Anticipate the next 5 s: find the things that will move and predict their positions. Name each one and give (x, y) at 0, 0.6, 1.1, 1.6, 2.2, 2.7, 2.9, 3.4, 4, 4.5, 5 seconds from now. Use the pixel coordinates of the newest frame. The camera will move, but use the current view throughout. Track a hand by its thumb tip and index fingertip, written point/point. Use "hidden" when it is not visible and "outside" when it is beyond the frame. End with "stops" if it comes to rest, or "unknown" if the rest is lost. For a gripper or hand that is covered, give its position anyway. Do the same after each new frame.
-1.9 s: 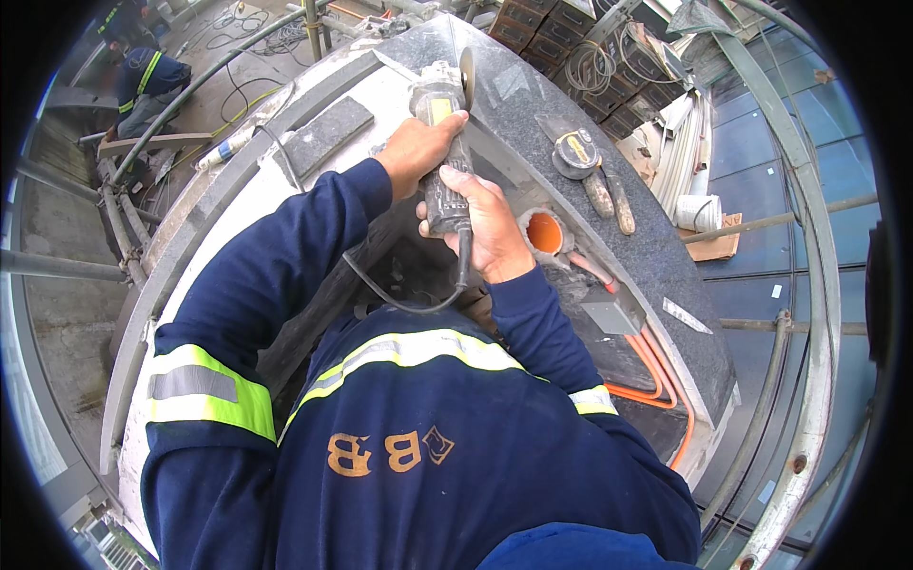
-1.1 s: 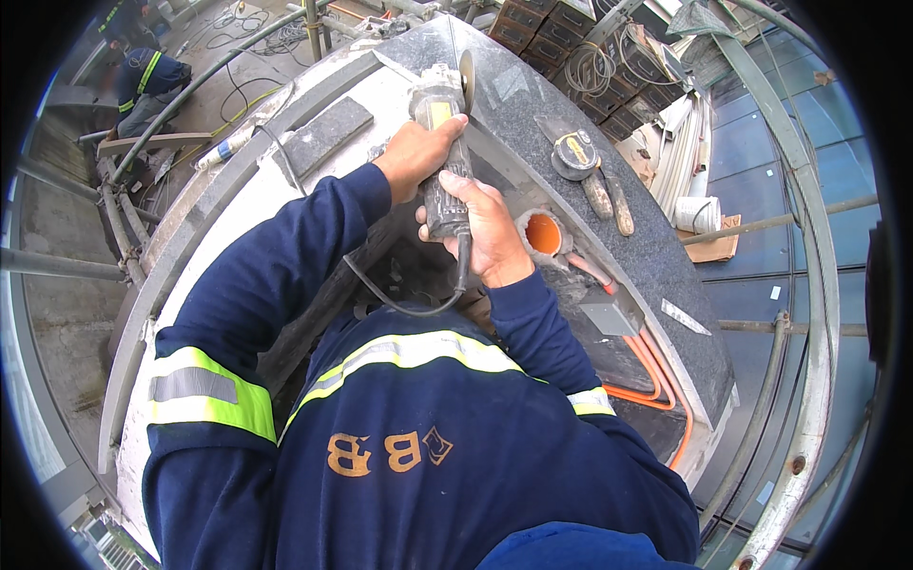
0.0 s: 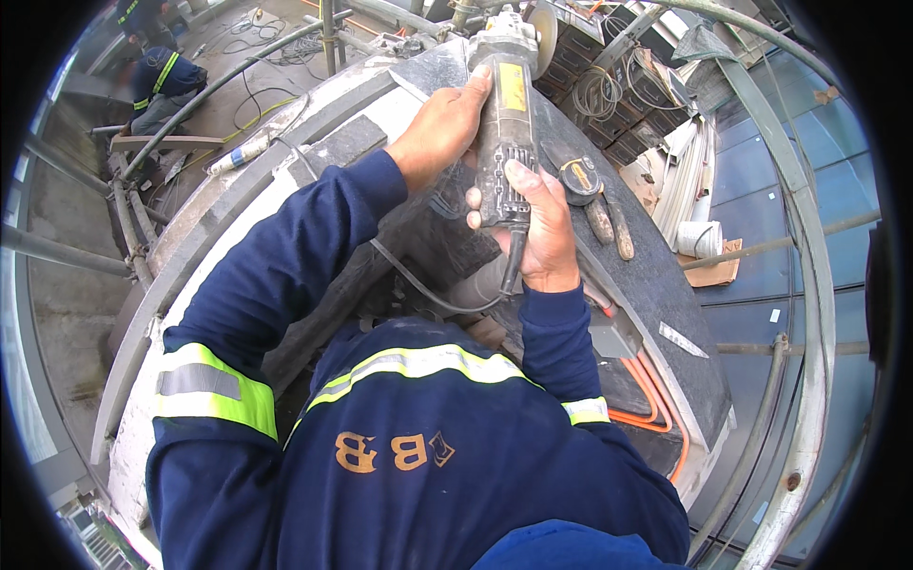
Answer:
angle grinder: (506, 121) (588, 150) (470, 122) (410, 118) (422, 82) (204, 107) (177, 116) (270, 176) (289, 165) (284, 166) hidden
left hand: (491, 84)/(476, 122) (482, 166)/(470, 153) (453, 101)/(475, 117) (406, 101)/(418, 122) (457, 107)/(444, 110) (148, 68)/(141, 57) (179, 158)/(164, 144) (275, 204)/(264, 197) (282, 191)/(282, 185) (270, 195)/(256, 189) (331, 83)/(329, 78)
right hand: (516, 165)/(490, 148) (588, 201)/(562, 173) (474, 187)/(455, 175) (427, 185)/(412, 176) (402, 225)/(439, 139) (457, 260)/(465, 216) (454, 255)/(461, 219) (418, 257)/(424, 225) (406, 273)/(423, 247) (447, 189)/(465, 156) (625, 235)/(638, 228)

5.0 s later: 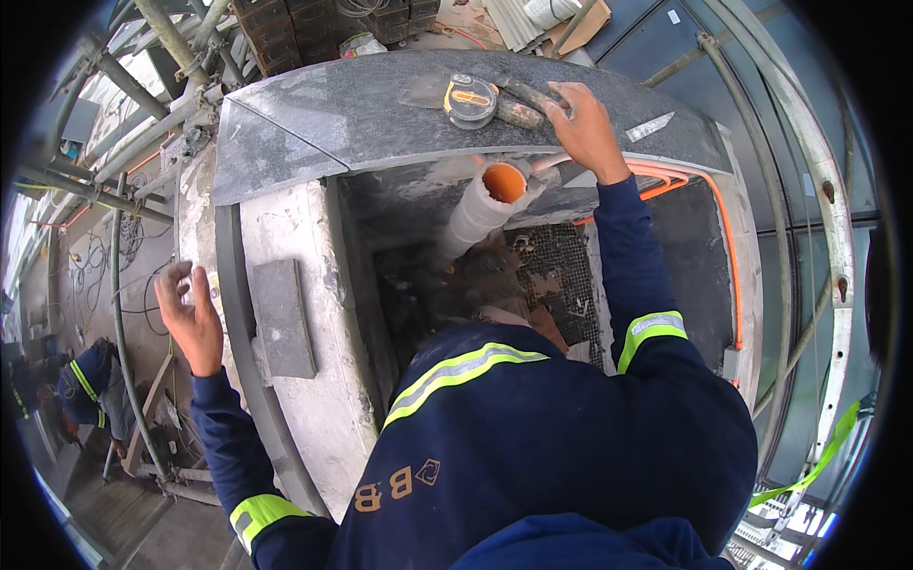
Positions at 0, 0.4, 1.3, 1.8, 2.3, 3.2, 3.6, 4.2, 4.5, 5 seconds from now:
triangular gray granite tile: (271, 154) (271, 154) (262, 152) (261, 148) (263, 145) (263, 141) (263, 141) (251, 119) (244, 115) (247, 110)
left hand: (197, 271)/(189, 268) (247, 183)/(216, 168) (246, 196)/(225, 171) (246, 195)/(224, 171) (250, 190)/(231, 163) (249, 187)/(235, 160) (255, 190)/(241, 155) (228, 151)/(214, 128) (220, 145)/(206, 124) (205, 140)/(188, 113)
right hand: (546, 105)/(548, 86) (519, 123)/(524, 95) (347, 162)/(328, 136) (346, 153)/(327, 127) (351, 157)/(320, 119) (343, 149)/(318, 122) (345, 153)/(328, 134) (303, 116)/(302, 91) (292, 111)/(295, 93) (306, 114)/(297, 89)

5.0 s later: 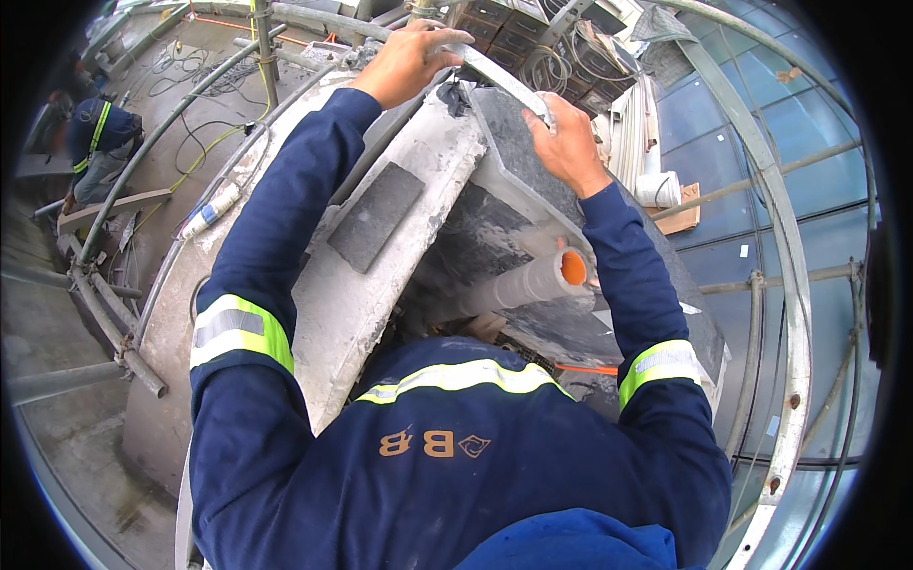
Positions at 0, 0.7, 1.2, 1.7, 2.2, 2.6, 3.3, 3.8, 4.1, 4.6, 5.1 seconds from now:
triangular gray granite tile: (495, 76) (543, 90) (529, 144) (522, 200) (456, 246) (459, 229) (382, 129) (451, 75) (465, 70) (504, 91) (447, 122)
wooden-handled putty knife: (620, 215) (620, 215) (620, 215) (620, 215) (620, 215) (617, 213) (611, 209) (525, 232) (508, 226) (518, 189) (634, 133)
left hand: (460, 60)/(469, 36) outside outside (512, 113)/(507, 128) (366, 187)/(401, 190) (407, 169)/(424, 174) (321, 81)/(337, 77) (382, 44)/(397, 62) (408, 49)/(403, 46) (458, 77)/(439, 137) (349, 91)/(376, 85)
right hand: (527, 114)/(534, 97) (566, 159)/(558, 160) (594, 228)/(568, 212) (592, 225)/(553, 207) (553, 220)/(531, 225) (544, 158)/(520, 170) (629, 226)/(635, 211) (569, 266)/(542, 248) (551, 251)/(523, 242) (559, 214)/(528, 219) (651, 169)/(627, 140)

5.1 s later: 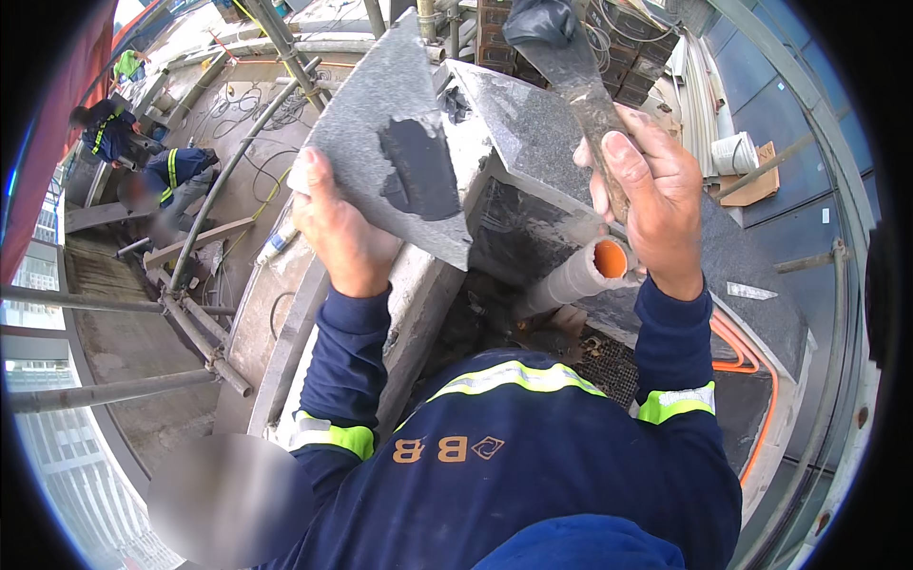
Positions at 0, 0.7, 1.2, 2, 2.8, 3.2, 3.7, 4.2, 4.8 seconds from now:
triangular gray granite tile: (395, 150) (302, 198) (303, 197) (298, 203) (307, 201) (305, 201) (298, 195) (277, 142) (312, 125)
wooden-handled putty knife: (585, 97) (450, 109) (448, 120) (452, 123) (447, 117) (454, 126) (404, 116) (388, 206) (379, 124)
left hand: (295, 159)/(324, 141) (254, 209)/(264, 194) (257, 209)/(269, 191) (263, 206)/(276, 191) (263, 202)/(279, 188) (259, 205)/(274, 188) (259, 201)/(271, 185) (224, 163)/(247, 151) (248, 155)/(279, 158)
right hand: (601, 136)/(575, 108) (476, 116)/(456, 103) (480, 127)/(448, 116) (484, 120)/(458, 112) (478, 117)/(452, 107) (484, 124)/(454, 117) (435, 124)/(421, 118) (403, 219)/(396, 236) (403, 147)/(392, 175)

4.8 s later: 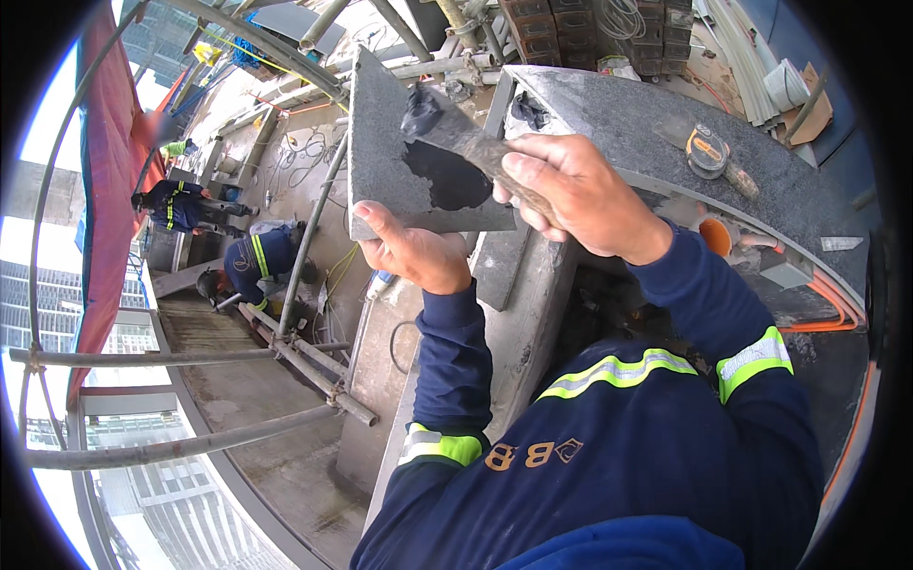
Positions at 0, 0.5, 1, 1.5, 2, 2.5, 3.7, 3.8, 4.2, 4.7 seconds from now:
triangular gray granite tile: (409, 160) (424, 124) (433, 132) (487, 138) (500, 130) (262, 332) (369, 388) stops
wooden-handled putty knife: (478, 147) (546, 196) (574, 202) (572, 147) (564, 150) (741, 205) (600, 154) (594, 153) (582, 150) (569, 134)
left hand: (352, 201)/(383, 197) (350, 176)/(366, 154) (358, 179)/(383, 169) (397, 165)/(432, 178) (405, 152)/(430, 144) (221, 295)/(230, 285) (429, 257)/(429, 243) (430, 258)/(426, 240) (436, 259)/(426, 240) (444, 259)/(429, 239)
right hand: (513, 169)/(507, 198) (570, 213)/(564, 241) (596, 213)/(575, 227) (601, 168)/(594, 202) (589, 170)/(575, 188) (757, 211)/(740, 216) (609, 164)/(610, 154) (601, 163)/(602, 155) (585, 149)/(585, 151) (577, 133)/(576, 139)

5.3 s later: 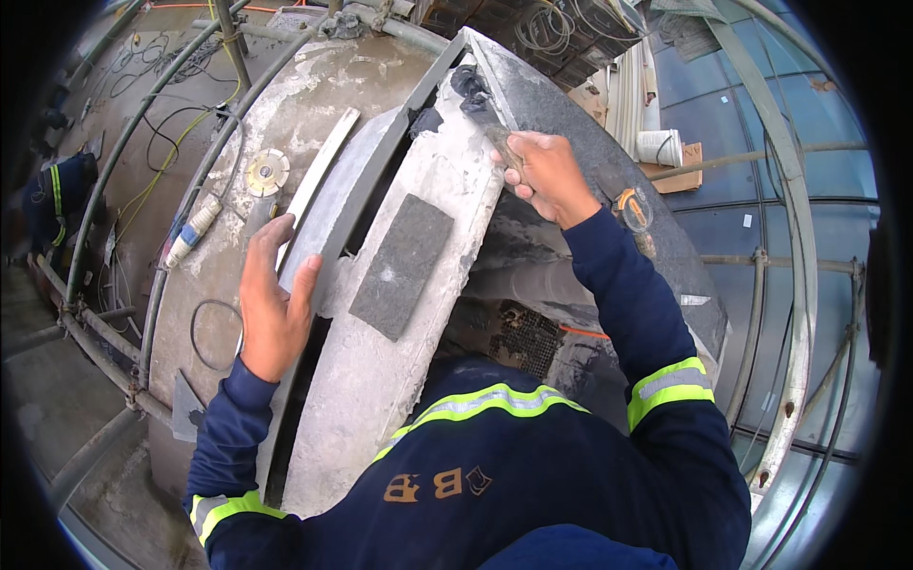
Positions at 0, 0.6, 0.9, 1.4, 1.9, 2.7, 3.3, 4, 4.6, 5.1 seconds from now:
wooden-handled putty knife: (498, 138) (485, 98) (522, 90) (510, 77) (485, 110) (466, 119) (490, 88) (475, 100) (460, 107) (465, 128)
right hand: (509, 139)/(497, 142) (492, 98)/(483, 103) (528, 105)/(524, 94) (537, 106)/(527, 78) (519, 134)/(491, 107) (504, 137)/(467, 118) (536, 103)/(497, 81) (514, 122)/(485, 96) (496, 120)/(466, 103) (504, 141)/(471, 124)

